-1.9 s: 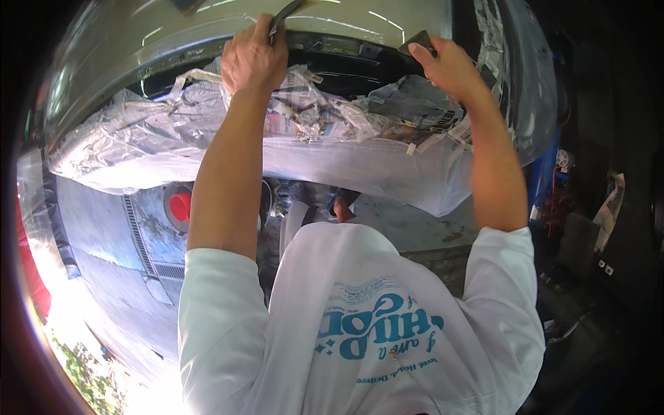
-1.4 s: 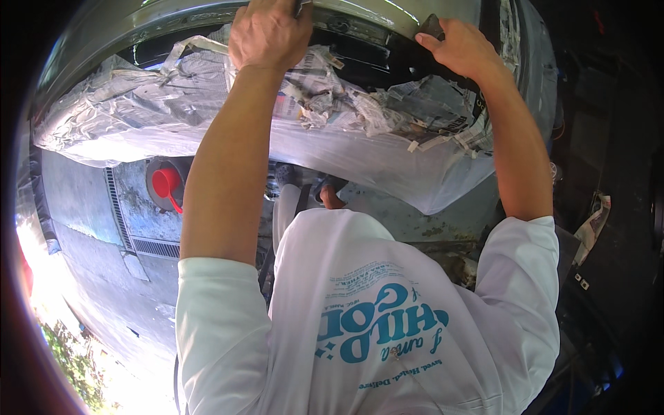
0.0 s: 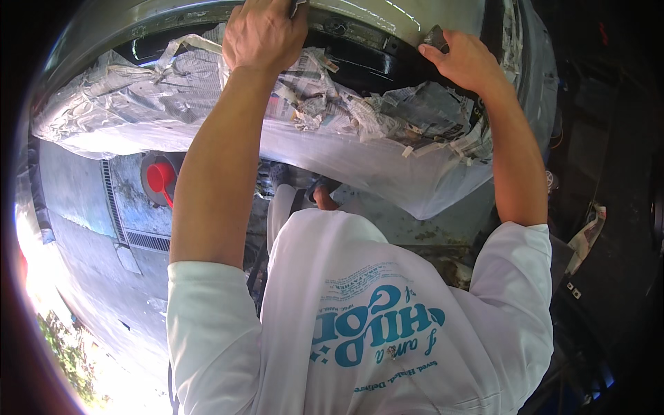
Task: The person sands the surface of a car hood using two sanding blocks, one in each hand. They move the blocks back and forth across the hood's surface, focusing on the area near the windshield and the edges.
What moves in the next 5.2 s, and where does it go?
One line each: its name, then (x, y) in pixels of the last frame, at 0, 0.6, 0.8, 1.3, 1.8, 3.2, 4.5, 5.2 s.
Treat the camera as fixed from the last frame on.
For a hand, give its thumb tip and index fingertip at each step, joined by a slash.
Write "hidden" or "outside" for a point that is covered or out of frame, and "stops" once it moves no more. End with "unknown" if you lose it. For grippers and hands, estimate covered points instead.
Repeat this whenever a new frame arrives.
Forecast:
folded dark sandpaper sheet: (296, 6) (294, 5) (298, 2) outside (297, 3) (292, 1) outside outside
metal putty scraper: (436, 39) (443, 41) (443, 42) (443, 41) (446, 54) (468, 75) (491, 69) (451, 63)
right hand: (423, 46)/(449, 45) (433, 53)/(451, 45) (435, 51)/(453, 45) (434, 51)/(453, 52) (434, 59)/(453, 63) (458, 75)/(473, 78) (476, 70)/(482, 71) (447, 71)/(454, 70)

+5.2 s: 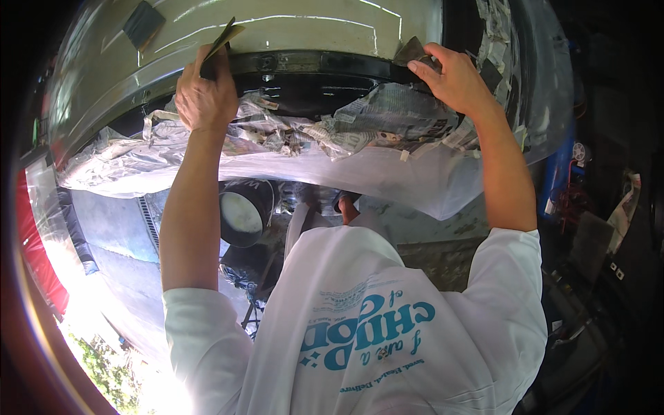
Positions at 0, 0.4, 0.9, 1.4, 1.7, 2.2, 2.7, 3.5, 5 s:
folded dark sandpaper sheet: (218, 46) (217, 49) (216, 49) (216, 49) (202, 56) (180, 59) (177, 59) (183, 59) (190, 64)
metal putty scraper: (416, 54) (411, 53) (397, 48) (462, 60) (452, 72) (440, 69) (436, 67) stops
left hand: (223, 50)/(216, 45) (222, 50)/(216, 41) (222, 50)/(218, 45) (222, 49)/(216, 44) (213, 50)/(205, 46) (203, 51)/(193, 46) (200, 51)/(188, 44) (208, 49)/(197, 44) (209, 54)/(202, 47)
right hand: (412, 65)/(425, 60) (406, 63)/(420, 56) (390, 56)/(405, 47) (463, 71)/(464, 61) (447, 80)/(459, 76) (435, 79)/(449, 77) (428, 79)/(443, 75) (420, 75)/(436, 68) (424, 73)/(437, 64)

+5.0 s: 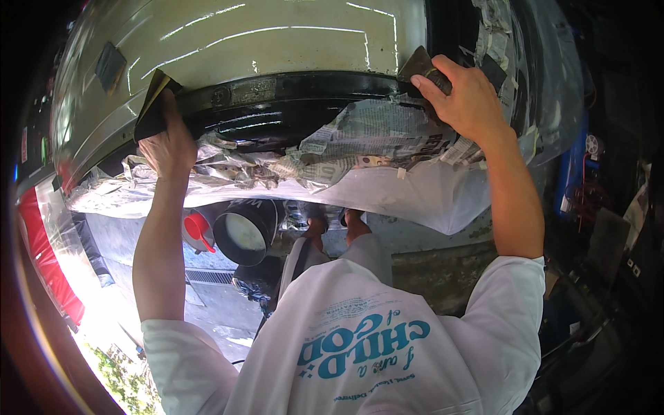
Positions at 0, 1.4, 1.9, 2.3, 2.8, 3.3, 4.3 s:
metal putty scraper: (421, 67) (446, 83) stops
right hand: (410, 80)/(427, 67) (438, 87)/(453, 91) (434, 86)/(450, 88) (431, 85)/(448, 85) (433, 86)/(449, 88) (426, 85)/(444, 83) (428, 86)/(446, 90)

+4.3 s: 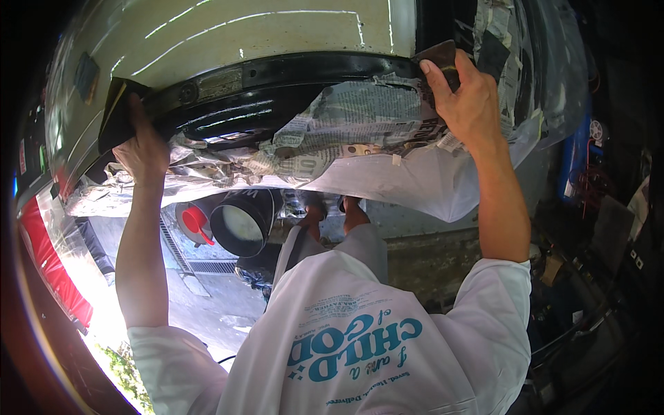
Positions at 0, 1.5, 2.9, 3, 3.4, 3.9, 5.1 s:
metal putty scraper: (439, 59) (444, 55) (424, 56) (423, 57) (434, 58) (418, 51) (463, 58)
right hand: (420, 64)/(442, 68) (421, 57)/(441, 59) (409, 64)/(439, 67) (407, 64)/(437, 66) (415, 65)/(444, 66) (403, 61)/(435, 63) (444, 63)/(470, 72)

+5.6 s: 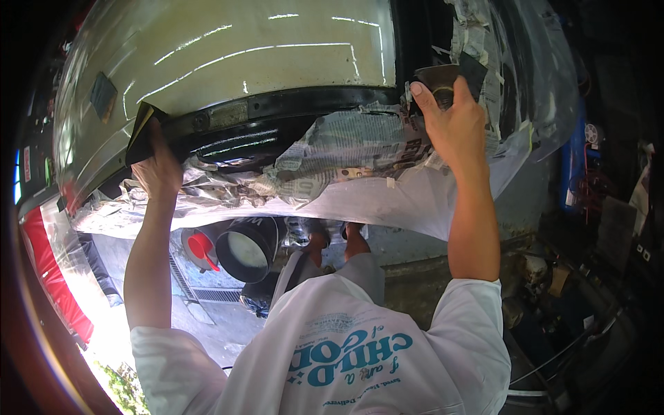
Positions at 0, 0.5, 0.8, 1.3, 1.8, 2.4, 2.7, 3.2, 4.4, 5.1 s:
folded dark sandpaper sheet: (142, 132) (141, 130) (140, 133) (139, 127) (138, 125) (139, 126) (139, 126) (139, 130) (146, 124) (153, 124)
metal putty scraper: (439, 82) (420, 86) (421, 87) (412, 78) (413, 79) (411, 76) (404, 74) (418, 82) (388, 72) (375, 67)
right hand: (419, 85)/(440, 93) (404, 92)/(426, 92) (405, 93)/(421, 93) (398, 88)/(423, 79) (400, 87)/(423, 83) (398, 88)/(420, 82) (389, 86)/(414, 79) (405, 88)/(419, 94) (376, 86)/(398, 82) (361, 85)/(391, 73)

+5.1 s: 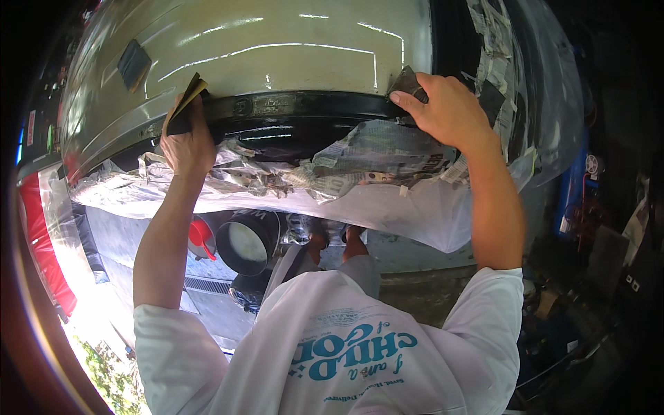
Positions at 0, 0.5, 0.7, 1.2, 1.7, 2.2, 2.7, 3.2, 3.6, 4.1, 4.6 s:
folded dark sandpaper sheet: (187, 103) (195, 101) (194, 100) (203, 94) (213, 90) (227, 83) (221, 77) (226, 65) (221, 69) (215, 80) (208, 86)
metal putty scraper: (409, 84) (404, 90) (400, 92) (385, 85) (344, 79) (446, 105) (522, 257) (451, 287) (418, 297) (433, 152) (476, 127)
left hand: (195, 97)/(195, 91) (199, 97)/(199, 88) (198, 97)/(198, 87) (204, 98)/(202, 90) (210, 101)/(204, 92) (220, 96)/(211, 92) (217, 88)/(211, 88) (236, 81)/(230, 81) (218, 81)/(213, 82) (213, 87)/(208, 86) (209, 89)/(204, 86)
right hand: (396, 98)/(421, 91) (389, 99)/(418, 98) (381, 100)/(410, 97) (368, 96)/(401, 92) (328, 93)/(363, 84) (436, 106)/(431, 122) (520, 246)/(502, 258) (431, 353)/(430, 356) (411, 296)/(415, 292) (455, 123)/(444, 116) (467, 116)/(467, 118)

